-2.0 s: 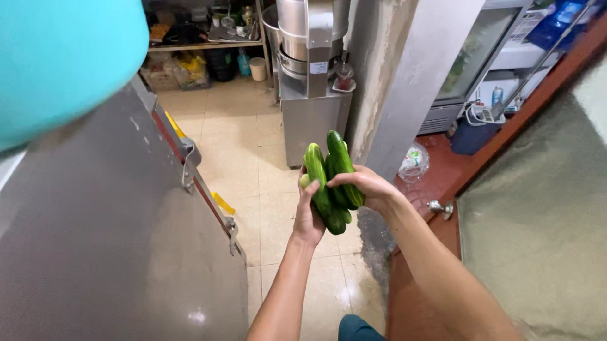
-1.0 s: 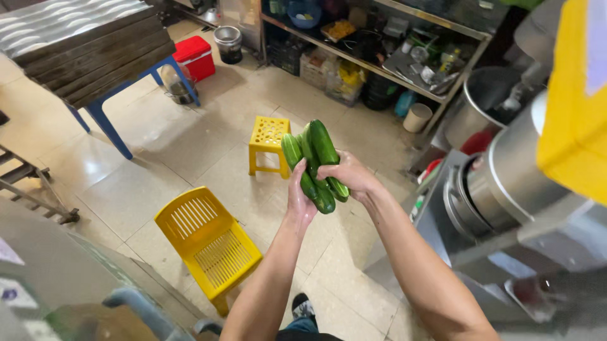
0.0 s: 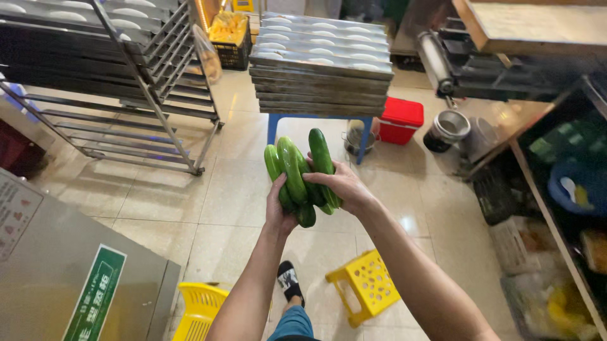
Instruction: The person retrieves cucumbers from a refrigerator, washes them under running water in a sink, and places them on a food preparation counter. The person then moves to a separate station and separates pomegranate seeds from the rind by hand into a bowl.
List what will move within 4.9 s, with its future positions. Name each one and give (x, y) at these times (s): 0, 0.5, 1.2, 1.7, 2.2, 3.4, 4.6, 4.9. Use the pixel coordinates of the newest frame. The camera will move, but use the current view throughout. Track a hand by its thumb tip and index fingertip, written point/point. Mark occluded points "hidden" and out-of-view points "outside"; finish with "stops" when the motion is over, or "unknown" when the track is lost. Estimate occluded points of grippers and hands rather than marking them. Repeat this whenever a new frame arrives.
bunch of cucumbers: (299, 178) (232, 70) outside outside outside outside outside outside
dark green cucumber: (322, 165) (242, 23) outside outside outside outside stops
left hand: (281, 174)/(300, 167) (219, 67)/(234, 64) outside outside outside outside outside outside
right hand: (307, 176)/(305, 158) (241, 54)/(240, 50) outside outside outside outside outside outside

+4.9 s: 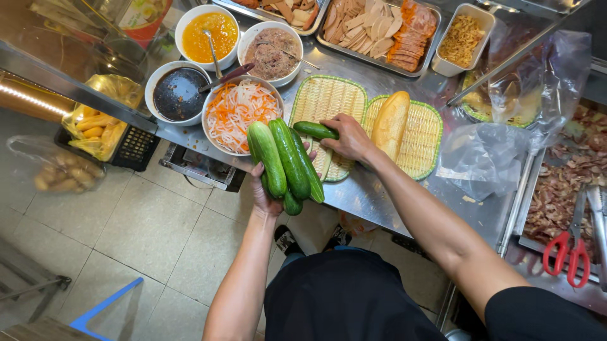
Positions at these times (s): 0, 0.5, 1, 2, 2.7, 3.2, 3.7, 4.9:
bunch of cucumbers: (284, 163) (295, 149) (293, 147) (288, 166) (291, 159) (293, 149) (296, 148) (317, 144)
light green cucumber: hidden hidden hidden (326, 90) (317, 104) (321, 108) (321, 108) hidden
dark green cucumber: hidden hidden hidden (300, 166) (306, 157) (320, 121) (326, 88) (338, 87)
left hand: (261, 162)/(292, 135) (281, 148)/(300, 138) (281, 146)/(301, 137) (267, 160)/(285, 134) (270, 152)/(289, 126) (279, 143)/(291, 123) (292, 140)/(295, 131) (305, 131)/(294, 119)
right hand: (322, 142)/(322, 119) (280, 152)/(303, 118) (281, 170)/(303, 118) (335, 107)/(330, 77) (329, 99)/(326, 88) (322, 128)/(318, 105) (336, 90)/(332, 73) (324, 132)/(323, 112)

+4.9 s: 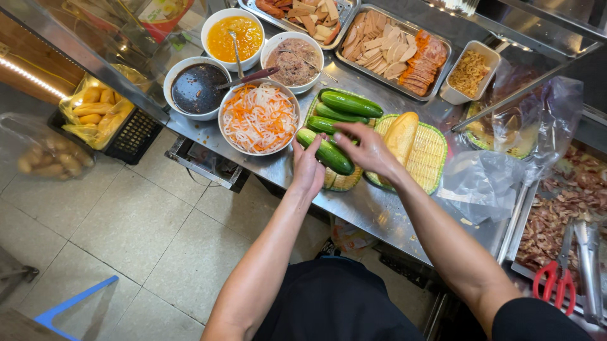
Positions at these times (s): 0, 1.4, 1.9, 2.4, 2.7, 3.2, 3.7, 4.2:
bunch of cucumbers: (325, 152) (341, 109) (341, 109) (341, 109) (341, 109) hidden hidden hidden
woven tray with a baguette: (408, 152) (408, 152) (408, 152) (404, 152) (404, 167) hidden hidden hidden
left hand: (318, 137)/(308, 124) (447, 293)/(455, 289) (330, 183)/(332, 181) (323, 162)/(326, 165) (335, 172)/(341, 177) outside outside outside
right hand: (337, 139)/(338, 120) (454, 292)/(449, 274) (420, 242)/(420, 231) (415, 183)/(413, 181) (410, 206)/(413, 203) outside outside outside

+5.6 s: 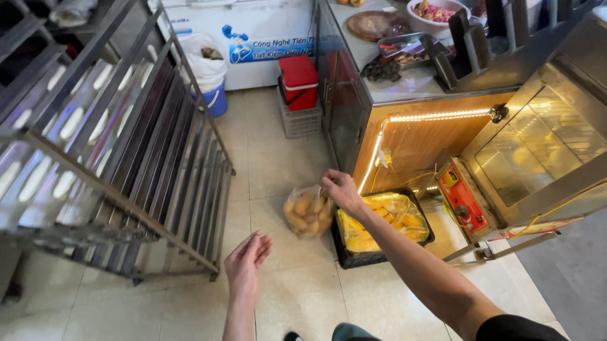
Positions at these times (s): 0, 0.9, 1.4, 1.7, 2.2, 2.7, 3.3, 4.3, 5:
dark plaid cloth: (381, 69) (371, 53) (300, 47) (294, 38) (318, 70) (392, 84) (389, 90) stops
clear plastic lid: hidden (396, 32) (396, 32) (396, 32) (396, 32) (396, 32) (392, 35) (438, 56) (440, 57)
left hand: (254, 239)/(259, 233) (303, 91)/(307, 93) (314, 55)/(318, 49) (318, 34)/(314, 39) (351, 59)/(361, 62) (346, 69)/(350, 73) (325, 35)/(330, 40) (394, 31)/(399, 38) (411, 22)/(412, 24)
right hand: (323, 180)/(322, 185) (364, 78)/(369, 75) (317, 52)/(321, 52) (315, 57)/(322, 60) (344, 82)/(343, 81) (411, 72)/(415, 75) (378, 29)/(387, 27) (432, 35)/(443, 30) (407, 25)/(410, 28)

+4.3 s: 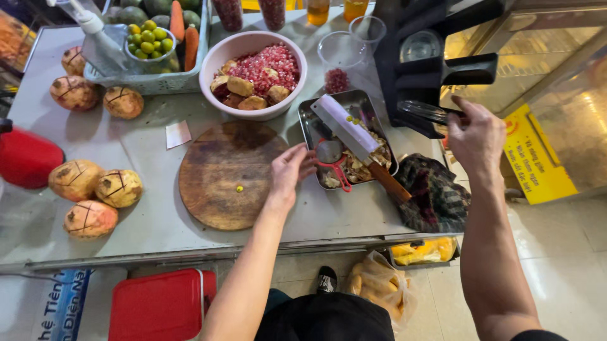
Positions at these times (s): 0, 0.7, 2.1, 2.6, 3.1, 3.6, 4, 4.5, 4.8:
pink bowl of pomegranate seeds: (253, 75) (252, 78) (243, 154) stops
pomegranate piece: hidden hidden (197, 159) (200, 152) (197, 142) (218, 116) stops
left hand: (300, 149)/(304, 145) (235, 109)/(233, 108) (216, 154)/(204, 144) (211, 141)/(207, 140) (207, 127)/(207, 129) (218, 111)/(225, 109) (218, 117)/(219, 109) stops
right hand: (448, 113)/(452, 95) (348, 133)/(350, 130) (251, 165)/(259, 155) (238, 172)/(244, 151) (255, 150)/(255, 134) (232, 117)/(230, 102) (234, 116)/(237, 111) (227, 125)/(231, 110) (232, 121)/(234, 114)

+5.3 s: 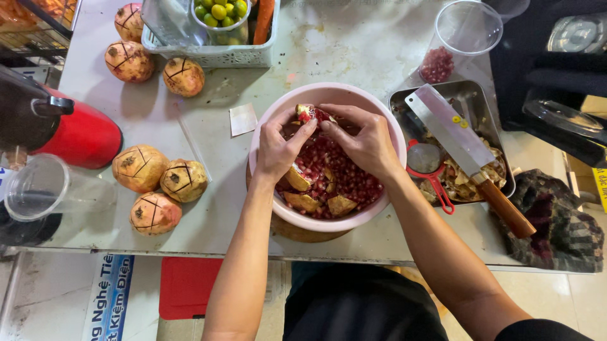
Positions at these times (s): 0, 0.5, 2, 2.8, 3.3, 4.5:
left hand: (313, 123)/(313, 112) (315, 123)/(315, 111) (314, 121)/(310, 108) (302, 113)/(309, 118) (311, 121)/(316, 107) (305, 125)/(317, 100)
right hand: (325, 125)/(323, 105) (327, 118)/(324, 105) (333, 112)/(330, 97) (326, 117)/(322, 111) (331, 120)/(325, 108) (328, 124)/(325, 109)

